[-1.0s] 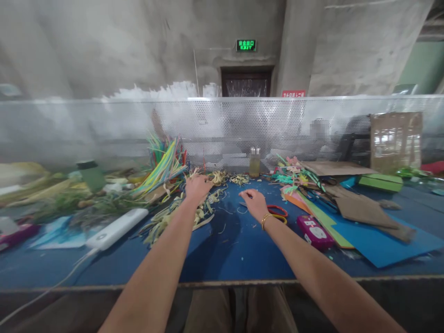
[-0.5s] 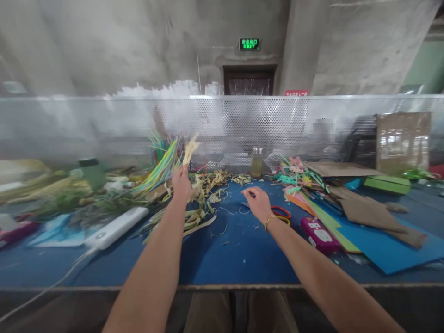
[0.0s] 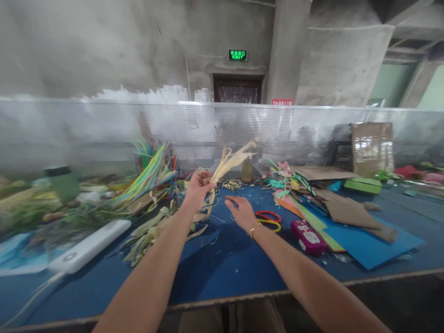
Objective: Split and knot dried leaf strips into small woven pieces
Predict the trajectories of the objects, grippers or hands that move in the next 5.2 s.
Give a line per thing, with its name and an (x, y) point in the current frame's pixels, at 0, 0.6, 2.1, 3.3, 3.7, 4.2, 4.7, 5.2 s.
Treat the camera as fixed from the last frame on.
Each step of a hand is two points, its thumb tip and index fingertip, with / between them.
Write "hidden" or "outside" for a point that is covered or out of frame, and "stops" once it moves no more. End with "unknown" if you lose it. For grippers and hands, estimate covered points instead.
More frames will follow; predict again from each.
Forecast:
pale dried corn husk bunch: (226, 165) (249, 174) (254, 185) (242, 178) (240, 179) (234, 180) (236, 181) (228, 185)
pile of knotted pale green leaf strips: (154, 231) (154, 231) (154, 231) hidden (189, 209) (192, 187) (190, 200) (190, 200)
left hand: (216, 185)/(209, 175) (235, 202)/(235, 202) (205, 205)/(211, 205) unknown
right hand: (227, 202)/(225, 199) (238, 198)/(236, 195) (255, 187)/(252, 185) (244, 193)/(240, 191) (242, 194)/(239, 192) (238, 196)/(236, 194) (239, 197)/(236, 195) (226, 207)/(226, 208)

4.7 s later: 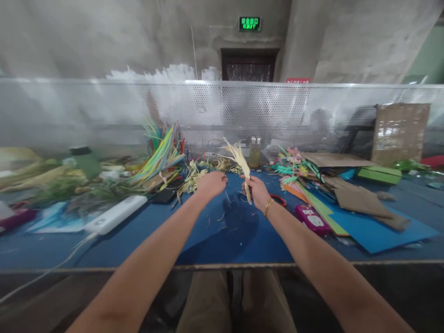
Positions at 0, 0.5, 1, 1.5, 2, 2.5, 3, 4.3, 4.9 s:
pale dried corn husk bunch: (242, 164) (234, 167) (235, 169) (235, 164) (231, 165) (240, 167) (237, 173) (242, 167) (223, 166)
left hand: (229, 180)/(227, 181) (233, 173)/(232, 171) (231, 172)/(229, 173) (234, 172)/(239, 178) (232, 178)/(233, 178) (227, 173)/(232, 176) (222, 174)/(219, 179) (218, 172)/(219, 176) (229, 168)/(224, 170)
right hand: (244, 180)/(242, 178) (232, 188)/(232, 190) (233, 185)/(232, 189) (234, 184)/(234, 189) (232, 184)/(233, 189) (239, 175)/(235, 186) (239, 177)/(237, 191) (246, 172)/(242, 184) (236, 181)/(237, 189)

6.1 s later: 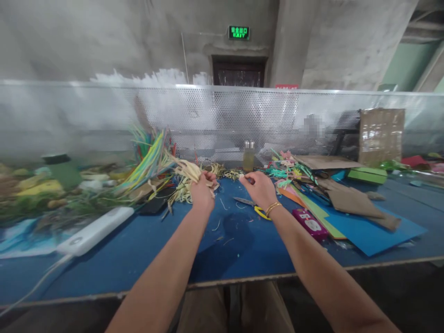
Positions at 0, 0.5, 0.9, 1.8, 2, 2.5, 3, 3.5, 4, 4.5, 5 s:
pale dried corn husk bunch: (194, 173) (174, 176) (218, 176) (238, 184) (238, 185) (234, 184) (238, 183) (236, 190) (240, 202) (237, 188) (234, 195)
left hand: (204, 175)/(206, 174) (182, 173)/(185, 174) (227, 181)/(227, 179) (242, 195)/(237, 193) (241, 197)/(236, 194) (242, 189)/(239, 191) (239, 193)/(232, 193) (215, 177)/(213, 181) (233, 180)/(229, 182) (246, 197)/(242, 191) (238, 189)/(233, 189)
right hand: (240, 180)/(243, 184) (225, 167)/(223, 163) (224, 173)/(224, 182) (251, 171)/(257, 172) (262, 169)/(268, 167) (234, 183)/(235, 183) (249, 172)/(248, 170) (257, 168)/(254, 170) (237, 178)/(238, 176) (244, 175)/(249, 176) (246, 173)/(247, 175)

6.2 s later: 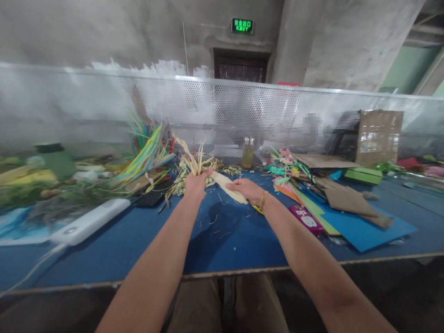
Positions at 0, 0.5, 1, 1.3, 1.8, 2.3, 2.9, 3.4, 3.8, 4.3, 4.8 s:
pale dried corn husk bunch: (225, 184) (242, 182) (232, 185) (218, 178) (233, 176) (244, 190) (232, 183) (235, 184) (238, 183) (236, 184) (241, 175)
left hand: (214, 167)/(207, 172) (200, 164)/(205, 169) (235, 182)/(233, 183) (225, 177)/(230, 176) (235, 188)/(229, 189) (215, 176)/(217, 176) (232, 182)/(229, 182) (234, 182)/(231, 189) (237, 185)/(232, 190) (234, 182)/(230, 188) (211, 170)/(215, 174)
right hand: (225, 185)/(228, 192) (240, 184)/(237, 178) (234, 179)/(233, 181) (242, 173)/(244, 178) (234, 179)/(238, 184) (237, 179)/(237, 182) (233, 181)/(235, 184) (235, 179)/(236, 180) (247, 172)/(249, 172) (234, 180)/(235, 183) (240, 177)/(240, 180)

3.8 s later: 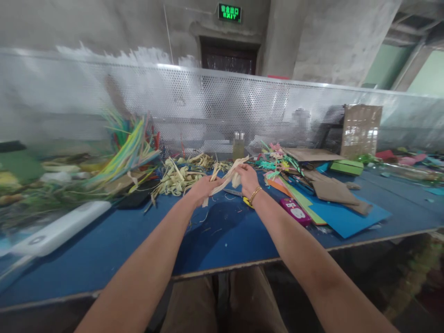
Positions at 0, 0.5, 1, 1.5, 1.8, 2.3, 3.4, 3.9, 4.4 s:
pale dried corn husk bunch: (228, 179) (226, 180) (231, 171) (228, 176) (218, 181) (216, 186) (208, 174) (216, 185) (223, 178)
left hand: (227, 181)/(222, 186) (224, 178)/(220, 184) (199, 166)/(203, 171) (202, 165)/(204, 174) (221, 177)/(218, 178) (219, 175)/(215, 178) (189, 163)/(194, 167) (218, 171)/(224, 175) (212, 171)/(210, 174)
right hand: (237, 167)/(239, 167) (224, 176)/(225, 179) (230, 173)/(231, 176) (230, 177)/(232, 181) (220, 185)/(223, 189) (219, 184)/(220, 183) (224, 178)/(218, 176) (215, 187)/(215, 188) (223, 181)/(223, 183)

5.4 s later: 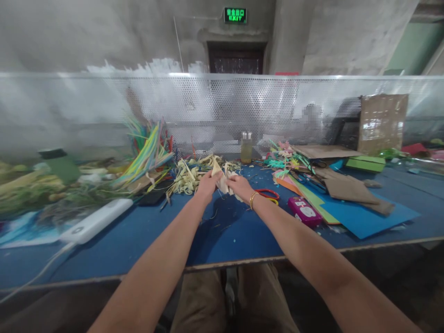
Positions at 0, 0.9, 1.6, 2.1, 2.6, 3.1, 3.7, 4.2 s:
left hand: (225, 173)/(222, 173) (198, 164)/(196, 167) (194, 163)/(191, 168) (170, 165)/(177, 172) (220, 174)/(217, 173) (220, 174)/(217, 174) (224, 182)/(223, 173) (207, 167)/(207, 170)

